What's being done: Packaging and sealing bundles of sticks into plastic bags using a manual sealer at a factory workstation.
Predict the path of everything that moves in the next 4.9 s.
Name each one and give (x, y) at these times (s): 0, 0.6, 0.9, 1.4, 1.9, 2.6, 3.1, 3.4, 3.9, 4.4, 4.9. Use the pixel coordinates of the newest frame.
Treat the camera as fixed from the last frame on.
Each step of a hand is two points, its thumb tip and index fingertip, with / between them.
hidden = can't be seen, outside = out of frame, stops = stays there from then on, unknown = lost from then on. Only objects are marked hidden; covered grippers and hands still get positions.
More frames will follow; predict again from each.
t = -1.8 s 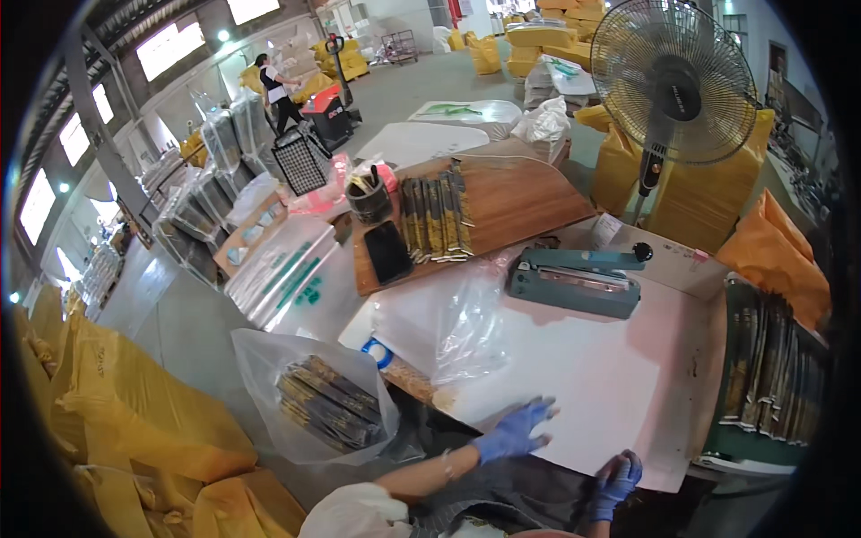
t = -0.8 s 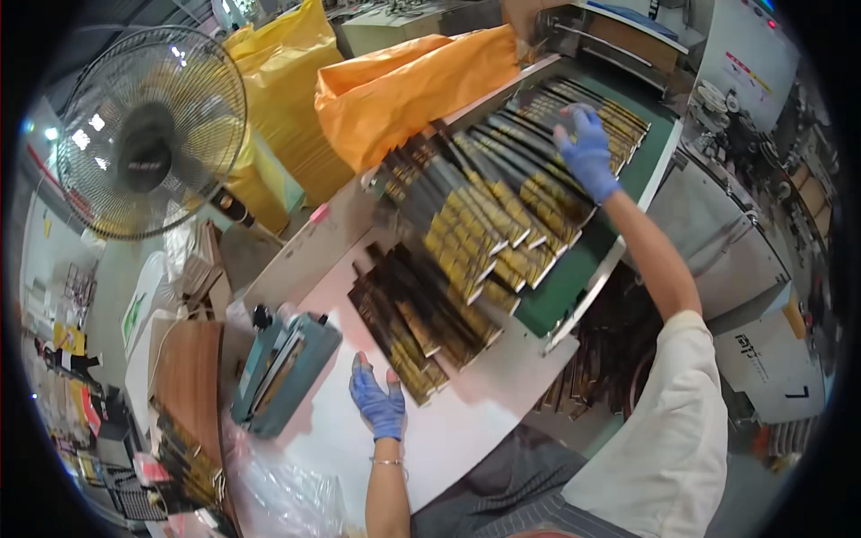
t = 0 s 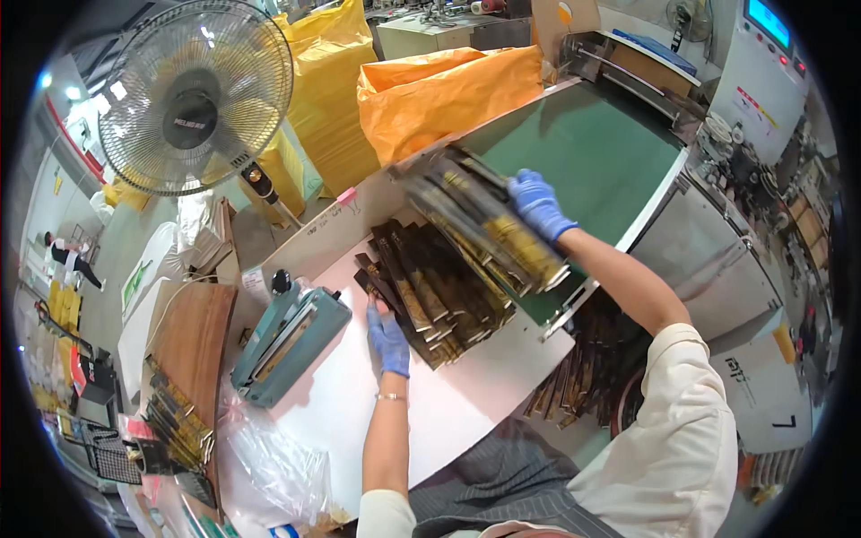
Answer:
bundle of black and gold stick packets: (464, 249) (390, 352) (344, 397) (337, 430) (366, 495) (420, 531) (454, 491) (390, 467) (304, 472) (322, 499) (391, 394)
small clear plastic bag: (280, 460) (280, 460) (280, 460) (280, 460) (280, 460) (301, 475) (427, 455) (399, 457) (316, 457) (329, 485) (387, 385)
teal manual heat sealer: (289, 343) (289, 343) (289, 343) (289, 343) (289, 343) (289, 343) (289, 343) (289, 343) (289, 343) (289, 343) (272, 366)
left hand: (382, 306)/(373, 297) (386, 335)/(367, 321) (376, 428)/(313, 371) (376, 461)/(311, 385) (360, 486)/(337, 428) (347, 519)/(323, 504) (462, 519)/(465, 509) (348, 485)/(333, 469) (220, 440)/(221, 436) (303, 505)/(281, 489) (351, 358)/(343, 345)
right hand: (510, 192)/(511, 190) (384, 324)/(388, 318) (368, 416)/(354, 369) (373, 476)/(323, 374) (342, 477)/(303, 432) (345, 506)/(324, 493) (489, 481)/(474, 467) (419, 455)/(407, 448) (316, 439)/(312, 436) (319, 473)/(301, 463) (248, 296)/(243, 280)

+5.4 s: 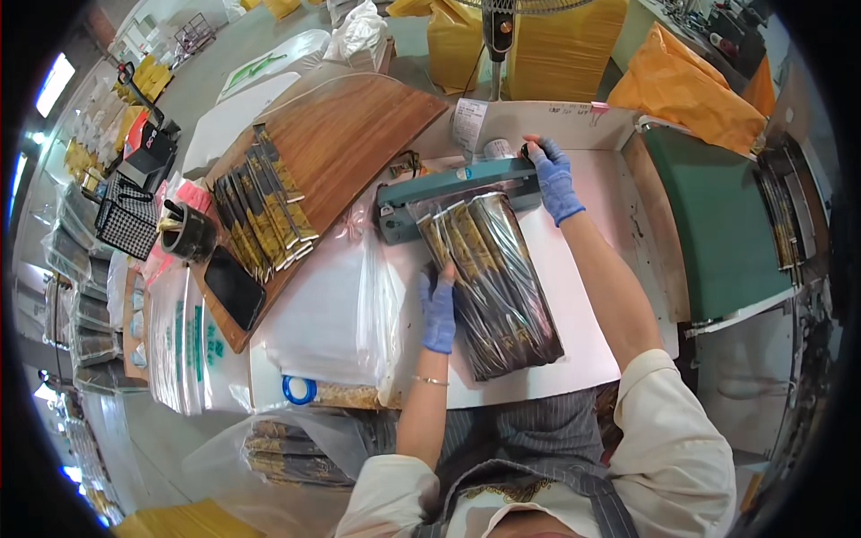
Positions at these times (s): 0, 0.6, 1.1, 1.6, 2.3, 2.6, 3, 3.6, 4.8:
bundle of black and gold stick packets: (491, 285) (481, 304) stops
bundle of black and gold stick packets: (783, 218) (783, 218) (783, 218) (783, 218) (783, 218) (783, 218) (783, 218) (783, 218) (751, 230)
small clear plastic bag: (488, 280) (479, 300) (485, 309) stops
small clear plastic bag: hidden (335, 327) (381, 359) (403, 342) (426, 320) stops
left hand: (451, 270)/(445, 263) (324, 310)/(321, 309) (365, 354)/(365, 353) (397, 341)/(379, 301) (588, 303)/(597, 295) (546, 288)/(553, 273) (550, 290)/(556, 268) (550, 291)/(557, 272) (583, 300)/(582, 287)
right hand: (530, 144)/(525, 137) (487, 293)/(483, 269) (450, 359)/(454, 355) (444, 350)/(452, 332) (631, 355)/(642, 339) (629, 360)/(642, 341) (632, 364)/(646, 343) (636, 364)/(648, 343) (789, 250)/(797, 242)

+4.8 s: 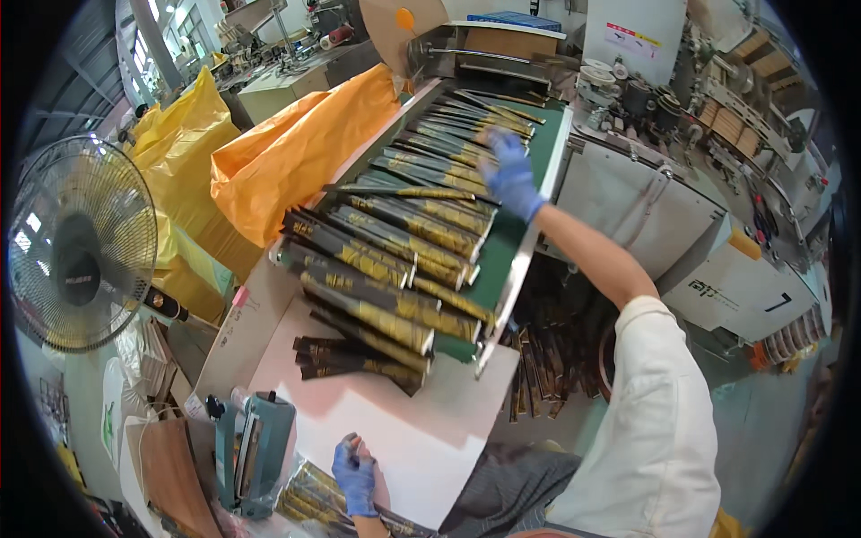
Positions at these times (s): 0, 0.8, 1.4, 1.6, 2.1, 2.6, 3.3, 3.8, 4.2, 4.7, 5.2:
bundle of black and gold stick packets: (410, 235) (419, 219) (367, 373) (369, 381) (311, 431) (360, 510) outside outside (495, 502) outside outside
small clear plastic bag: outside outside outside outside outside outside outside outside (441, 467) (398, 475) (393, 491)
left hand: (369, 449)/(361, 439) (367, 347)/(335, 343) (340, 350)/(314, 369) (339, 365)/(307, 374) (373, 479)/(269, 437) (422, 528)/(273, 469) outside outside (491, 507)/(498, 493) (347, 535)/(328, 528) outside
right hand: (490, 157)/(489, 137) (480, 136)/(479, 133) (368, 313)/(381, 289) (347, 333)/(365, 301) (371, 466)/(326, 399) (433, 524)/(326, 420) outside outside (510, 419)/(495, 421) (460, 489)/(457, 492) (403, 525)/(385, 528)

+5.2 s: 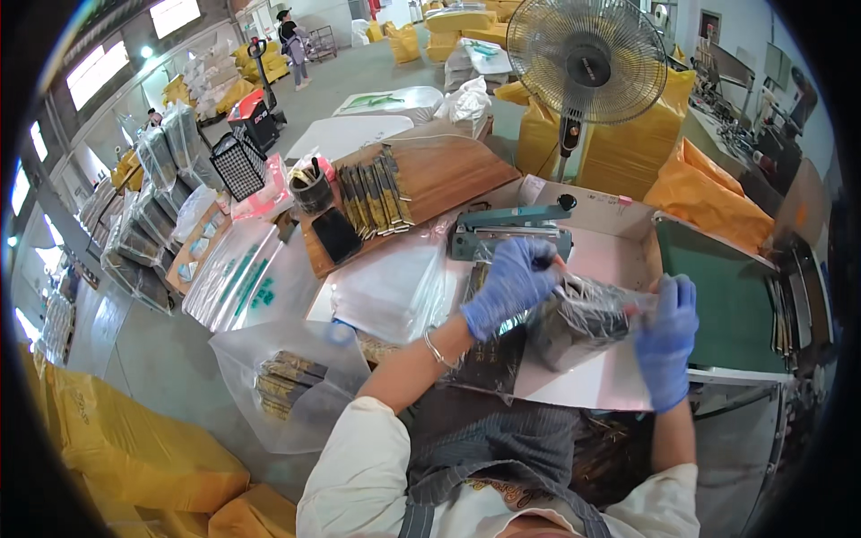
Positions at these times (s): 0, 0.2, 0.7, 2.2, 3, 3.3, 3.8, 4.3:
bundle of black and gold stick packets: (491, 343) (491, 343) (491, 343) (510, 402) (283, 410) (304, 400) hidden hidden
bundle of black and gold stick packets: (581, 323) (585, 328) (565, 324) (513, 380) (281, 395) (298, 391) hidden hidden
small clear plastic bag: (491, 343) (491, 343) (491, 343) (510, 402) (282, 410) (303, 400) hidden hidden
small clear plastic bag: (584, 320) (587, 324) (565, 312) (511, 374) (284, 392) (306, 390) hidden hidden
large translucent sack of packets: (289, 385) (289, 385) (289, 385) (289, 385) (309, 413) (324, 406) (319, 399) (281, 389)
left hand: (562, 271)/(564, 274) (582, 317)/(582, 298) (566, 289)/(562, 282) (503, 401)/(473, 367) (235, 376)/(235, 355) (243, 378)/(237, 334) (221, 349)/(223, 348) (192, 375)/(191, 374)
right hand: (645, 301)/(655, 288) (596, 319)/(609, 302) (555, 175)/(555, 175) (508, 424)/(537, 386) (335, 409)/(311, 359) (320, 398)/(301, 361) (347, 399)/(351, 392) (283, 381)/(280, 367)

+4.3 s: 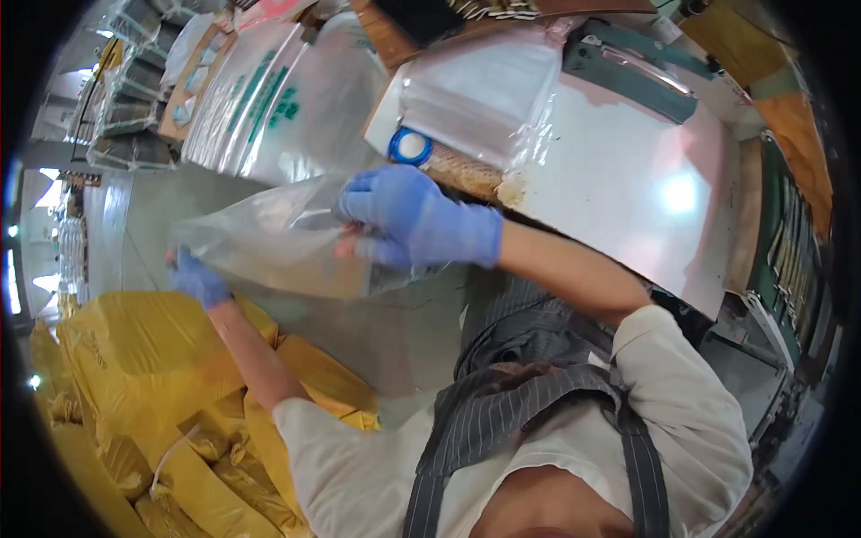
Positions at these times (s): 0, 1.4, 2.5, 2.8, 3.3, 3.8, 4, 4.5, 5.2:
bundle of black and gold stick packets: (791, 262) (791, 262) (780, 247) (777, 235) (717, 196) (690, 270) (672, 309) (764, 236) (671, 329)
small clear plastic bag: hidden (519, 94) (541, 110) stops
left hand: (175, 262)/(174, 262) (537, 124)/(534, 81) (712, 184)/(707, 153) (724, 190)/(715, 159) (703, 168)/(683, 137) (671, 259)/(665, 232) (647, 309)/(640, 270) (704, 281)/(717, 169) (607, 244)/(601, 227)
right hand: (337, 277)/(320, 243) (586, 160)/(591, 158) (801, 300)/(801, 311) (797, 261)/(796, 263) (745, 186)/(753, 191) (682, 260)/(665, 249) (661, 306)/(661, 279) (708, 280)/(749, 203) (656, 240)/(631, 232)

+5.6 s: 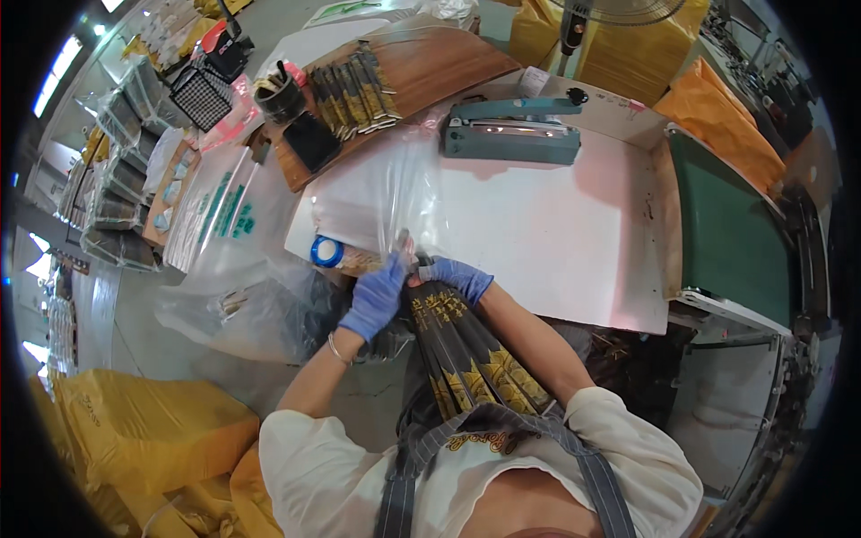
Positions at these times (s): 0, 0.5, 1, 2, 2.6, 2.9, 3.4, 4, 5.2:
bundle of black and gold stick packets: (464, 347) (539, 343) (588, 207) (564, 201) (521, 201) (521, 201) (481, 229) (497, 222) (497, 222)
small clear plastic bag: (414, 202) (546, 299) (576, 204) (562, 196) (520, 197) (520, 197) (481, 224) (498, 220) (498, 220)
small clear plastic bag: hidden hidden hidden hidden hidden hidden (385, 188) (427, 191) (438, 199)
teal manual heat sealer: (511, 132) (511, 132) (511, 132) (487, 128) (510, 142) (514, 139) stops
left hand: (391, 276)/(407, 246) (505, 356)/(543, 356) (515, 142)/(521, 137) (559, 158)/(555, 153) (484, 232)/(480, 227) (436, 262)/(438, 251) (398, 193)/(394, 191) (443, 224)/(440, 214) (549, 256)/(557, 239)
right hand: (416, 274)/(406, 272) (542, 373)/(535, 357) (642, 227)/(651, 218) (556, 60)/(558, 58) (576, 112)/(573, 110) (576, 114)/(577, 110) (456, 243)/(472, 218) (461, 223)/(467, 217) (656, 176)/(651, 171)

